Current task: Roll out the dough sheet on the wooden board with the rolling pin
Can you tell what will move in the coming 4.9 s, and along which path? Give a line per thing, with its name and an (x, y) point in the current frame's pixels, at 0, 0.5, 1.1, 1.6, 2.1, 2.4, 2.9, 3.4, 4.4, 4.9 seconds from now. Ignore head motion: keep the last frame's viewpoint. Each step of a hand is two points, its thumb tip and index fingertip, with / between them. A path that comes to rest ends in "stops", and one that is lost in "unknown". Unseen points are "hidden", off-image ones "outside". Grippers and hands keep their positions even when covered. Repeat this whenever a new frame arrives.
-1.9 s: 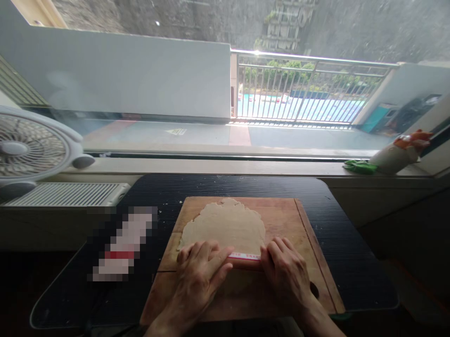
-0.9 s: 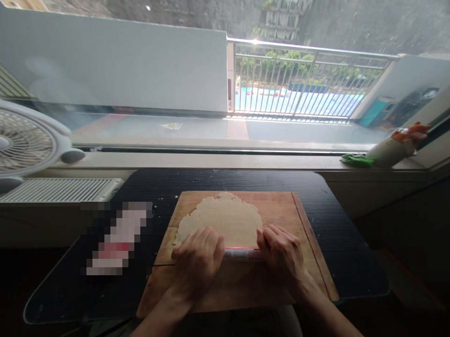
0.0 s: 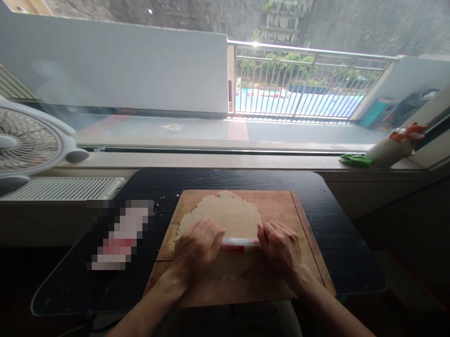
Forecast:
wooden rolling pin with red and white label: (234, 245) (233, 247) (233, 262) (233, 250) (233, 256) (232, 249) (232, 257) (232, 249) (233, 262) (233, 252)
left hand: (221, 237)/(215, 242) (224, 231)/(218, 240) (218, 245)/(214, 253) (219, 240)/(214, 247) (220, 237)/(214, 247) (219, 239)/(214, 247) (217, 241)/(212, 250) (213, 243)/(209, 251) (216, 243)/(212, 252) (217, 239)/(212, 248)
right hand: (263, 230)/(267, 241) (261, 230)/(267, 241) (262, 242)/(267, 253) (263, 236)/(268, 246) (263, 237)/(268, 249) (262, 239)/(269, 249) (263, 240)/(268, 252) (265, 238)/(270, 249) (263, 240)/(267, 251) (263, 243)/(268, 253)

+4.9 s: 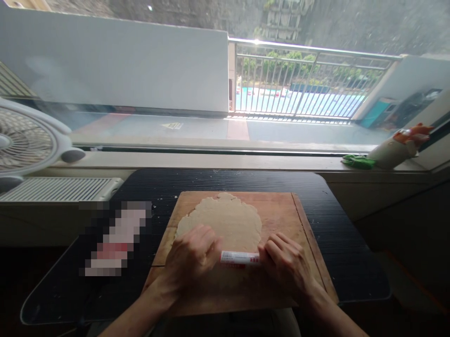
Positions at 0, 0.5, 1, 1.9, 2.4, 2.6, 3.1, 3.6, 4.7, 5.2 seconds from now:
wooden rolling pin with red and white label: (232, 257) (231, 255) (232, 260) (231, 244) (231, 245) (232, 248) (232, 250) (230, 234) (230, 240) (228, 249)
left hand: (216, 243)/(210, 253) (213, 244)/(208, 253) (213, 255)/(209, 264) (214, 234)/(208, 244) (215, 240)/(209, 247) (214, 240)/(208, 249) (214, 241)/(209, 250) (213, 225)/(209, 232) (209, 236)/(205, 243) (205, 237)/(200, 247)
right hand: (264, 248)/(269, 258) (264, 250)/(268, 258) (264, 245)/(268, 255) (263, 234)/(268, 244) (257, 232)/(262, 239) (259, 235)/(263, 243) (263, 244)/(267, 252) (252, 222)/(261, 228) (258, 222)/(263, 230) (255, 229)/(260, 240)

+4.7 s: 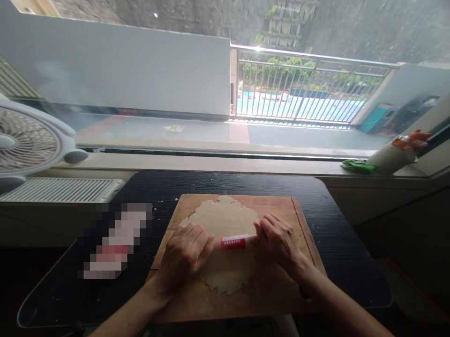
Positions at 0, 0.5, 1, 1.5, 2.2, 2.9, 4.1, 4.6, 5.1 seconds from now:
wooden rolling pin with red and white label: (231, 243) (229, 253) (226, 259) (225, 261) (225, 253) (225, 254) (230, 238) (225, 245) (228, 228)
left hand: (210, 239)/(206, 246) (206, 240)/(201, 250) (199, 251)/(193, 263) (200, 246)/(192, 260) (200, 237)/(210, 229) (192, 243)/(207, 230) (209, 219)/(207, 216) (210, 225)/(205, 211) (213, 208)/(207, 201)
right hand: (259, 226)/(264, 234) (256, 233)/(260, 244) (252, 239)/(257, 249) (250, 231)/(256, 243) (250, 227)/(256, 241) (251, 228)/(256, 241) (252, 220)/(256, 229) (248, 243)/(251, 249) (249, 214)/(250, 217)

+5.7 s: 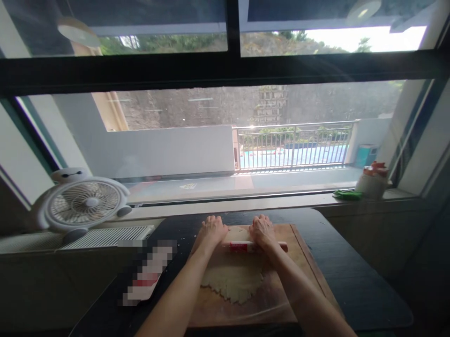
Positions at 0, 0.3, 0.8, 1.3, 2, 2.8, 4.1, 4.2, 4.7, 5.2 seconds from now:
left hand: (225, 225)/(221, 223) (223, 233)/(219, 232) (223, 230)/(218, 229) (222, 229)/(218, 228) (222, 235)/(218, 234) (223, 237)/(218, 236) (223, 236)/(219, 235) (223, 236)/(219, 237) (220, 226)/(219, 226) (222, 231)/(219, 232)
right hand: (254, 225)/(255, 225) (254, 235)/(256, 236) (253, 227)/(254, 229) (253, 224)/(253, 226) (253, 229)/(255, 233) (256, 230)/(258, 235) (257, 229)/(258, 234) (257, 231)/(258, 235) (251, 218)/(253, 224) (255, 227)/(257, 232)

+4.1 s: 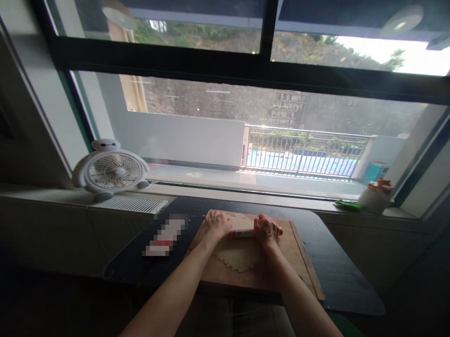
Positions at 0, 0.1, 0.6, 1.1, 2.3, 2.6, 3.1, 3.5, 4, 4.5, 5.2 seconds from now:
wooden rolling pin with red and white label: (240, 234) (241, 234) (239, 228) (241, 231) (239, 227) (241, 230) (241, 229) stops
left hand: (229, 218)/(225, 218) (229, 219)/(225, 219) (228, 210)/(226, 210) (228, 214)/(226, 215) (231, 212)/(227, 211) (232, 215)/(228, 216) (232, 214)/(227, 214) (230, 207)/(227, 208) (230, 212)/(227, 214) (233, 216)/(228, 217) (232, 213)/(229, 217)
right hand: (260, 218)/(259, 223) (260, 219)/(260, 224) (256, 208)/(256, 214) (259, 216)/(259, 221) (253, 211)/(254, 215) (255, 214)/(256, 219) (254, 212)/(255, 218) (252, 206)/(253, 212) (255, 212)/(255, 219) stops

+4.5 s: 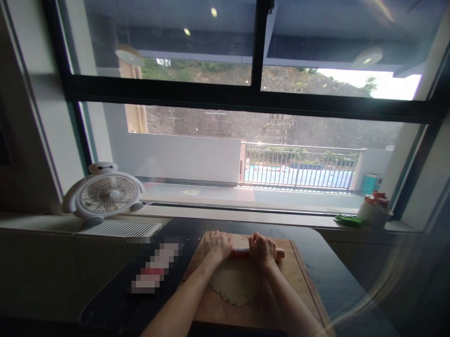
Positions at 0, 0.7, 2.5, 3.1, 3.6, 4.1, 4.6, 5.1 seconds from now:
wooden rolling pin with red and white label: (239, 253) (239, 249) (219, 266) (217, 266) (235, 254) (245, 254) (243, 261) (250, 256)
left hand: (230, 237)/(225, 239) (229, 235)/(227, 240) (196, 278)/(200, 272) unknown
right hand: (253, 236)/(255, 242) (255, 233)/(255, 240) (237, 236)/(237, 245) (229, 231)/(229, 237) (256, 256)/(257, 263) (258, 257)/(257, 260) (260, 270)/(255, 269) (263, 262)/(260, 263)

